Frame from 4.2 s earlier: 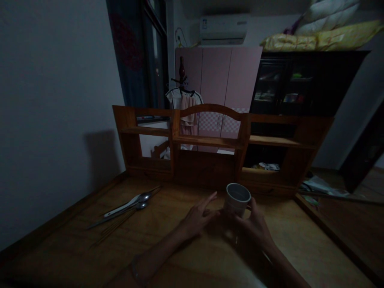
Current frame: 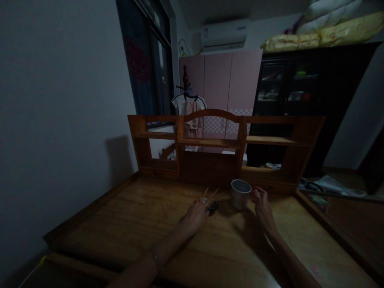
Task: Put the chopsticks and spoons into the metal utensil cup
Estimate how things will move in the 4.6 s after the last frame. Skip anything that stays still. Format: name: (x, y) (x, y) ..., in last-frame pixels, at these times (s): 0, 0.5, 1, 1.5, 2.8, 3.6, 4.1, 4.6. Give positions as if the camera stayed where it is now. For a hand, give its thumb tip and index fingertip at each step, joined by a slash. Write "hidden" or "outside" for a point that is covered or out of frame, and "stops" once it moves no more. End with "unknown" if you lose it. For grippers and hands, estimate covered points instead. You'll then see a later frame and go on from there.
white ceramic spoon: hidden hidden (201, 201) (197, 210) (197, 210) (194, 212) (202, 201) (202, 201)
metal spoon: (211, 209) (210, 209) (202, 223) (199, 218) stops
metal spoon: hidden hidden hidden (205, 225) (210, 220) (202, 219) stops
bunch of wooden chopsticks: (209, 198) (209, 199) (209, 200) (198, 212) (204, 206) (203, 201) (203, 195) (203, 199)
left hand: (208, 212)/(206, 199) (213, 216)/(202, 195) (210, 216)/(200, 198) (196, 191)/(199, 192) (207, 204)/(203, 204) (206, 203)/(203, 206) (205, 197)/(203, 202) (208, 199)/(207, 203)
right hand: (257, 193)/(256, 188) (255, 193)/(254, 188) (244, 198)/(247, 186) (213, 210)/(207, 202) (213, 208)/(210, 201) (213, 209)/(211, 199) (212, 210)/(210, 199) (213, 206)/(210, 200)

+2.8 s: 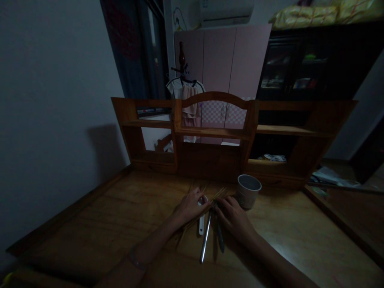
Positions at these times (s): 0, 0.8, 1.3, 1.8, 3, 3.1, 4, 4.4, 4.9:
metal spoon: (218, 229) (210, 231) stops
bunch of wooden chopsticks: (207, 206) (206, 200) (207, 194) (207, 200) (220, 188) (221, 190) (226, 196) (209, 176) (199, 184)
left hand: (210, 203)/(206, 203) (209, 202)/(205, 205) (209, 196)/(206, 201) (214, 199)/(211, 203) (222, 204)/(224, 203) (222, 205)/(225, 205) (225, 214)/(228, 213) (216, 197)/(217, 198) (207, 192)/(203, 194)
right hand: (219, 209)/(215, 200) (218, 210)/(216, 197) (217, 211)/(215, 198) (219, 208)/(215, 200) (238, 196)/(234, 190) (236, 198)/(231, 192) (228, 205)/(222, 203) (228, 206)/(221, 193) (220, 209)/(214, 206)

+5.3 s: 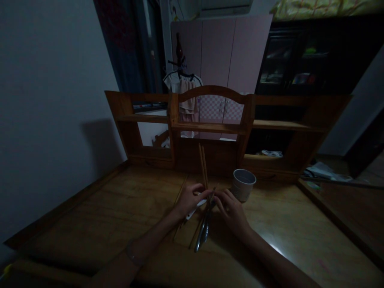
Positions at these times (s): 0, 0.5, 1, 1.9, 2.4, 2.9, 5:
bunch of wooden chopsticks: (205, 173) (218, 185) (223, 194) (215, 183) (249, 154) (259, 161) (243, 164)
left hand: (210, 191)/(208, 194) (217, 205)/(219, 202) (224, 216)/(225, 213) (213, 199)/(215, 199) (213, 198)/(211, 182) (211, 193)/(210, 185) (206, 187)/(208, 190)
right hand: (217, 200)/(211, 195) (222, 200)/(217, 193) (225, 200)/(222, 198) (209, 190)/(212, 191) (263, 144)/(259, 145) (264, 151)/(265, 156) (244, 158)/(244, 166)

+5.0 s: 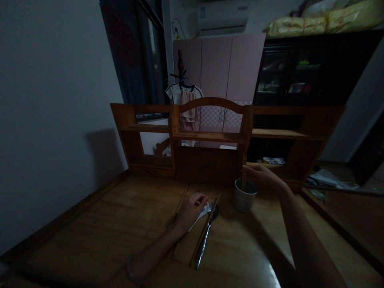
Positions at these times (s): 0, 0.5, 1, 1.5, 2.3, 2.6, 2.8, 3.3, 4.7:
metal spoon: (208, 234) (208, 234) (208, 234) (208, 234) (208, 234) (208, 234) (219, 236) (206, 238) (206, 238)
pair of wooden chopsticks: (205, 230) (205, 230) (205, 230) (201, 235) (203, 230) (203, 233) (218, 233) (208, 224) (205, 205)
single wooden chopstick: (179, 204) (179, 204) (180, 203) (181, 203) (188, 194) (189, 195) (189, 194) (189, 194) (186, 187)
left hand: (207, 198)/(209, 201) (188, 193)/(190, 193) unknown
right hand: (244, 167)/(244, 175) (255, 146)/(250, 152) (209, 189)/(210, 190) (205, 193)/(205, 193) (218, 187)/(219, 187) (218, 194)/(216, 193) (217, 192)/(214, 191) (214, 189)/(211, 191) (211, 179)/(206, 179)

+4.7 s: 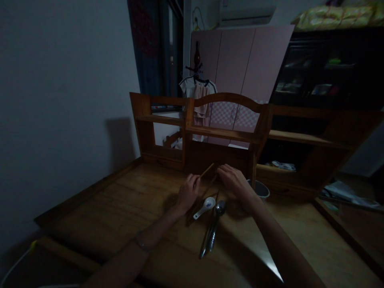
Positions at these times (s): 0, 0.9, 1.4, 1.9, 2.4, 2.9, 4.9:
pair of wooden chopsticks: (216, 200) (242, 169) (235, 198) (230, 200) (229, 204) (229, 204) (243, 190)
single wooden chopstick: (197, 180) (203, 197) (192, 208) stops
left hand: (199, 180)/(202, 178) (207, 194)/(210, 187) (223, 196)/(222, 195) (227, 204)/(231, 198) (229, 212)/(230, 212) (230, 213)/(231, 212) (224, 205)/(228, 207)
right hand: (221, 176)/(217, 176) (252, 156)/(252, 140) (246, 178)/(240, 168) (239, 180)/(236, 172) (240, 186)/(234, 178) (239, 188)/(233, 185) (252, 171)/(248, 174)

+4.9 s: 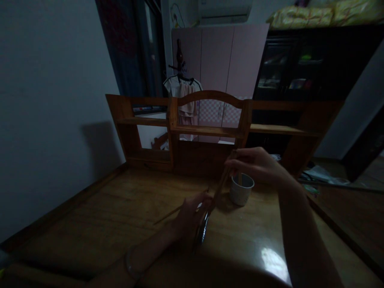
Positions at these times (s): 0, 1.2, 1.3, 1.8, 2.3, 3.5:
pair of wooden chopsticks: (221, 183) (266, 161) (263, 165) (256, 167) (253, 166) (251, 169)
right hand: (230, 165)/(228, 168) (285, 146)/(282, 148) (276, 149)/(274, 153) (260, 154)/(260, 159) (259, 152)/(259, 157) (252, 164)/(249, 166)

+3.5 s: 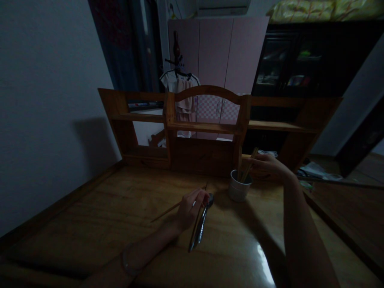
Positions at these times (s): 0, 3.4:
right hand: (250, 160)/(247, 163) (268, 146)/(261, 161)

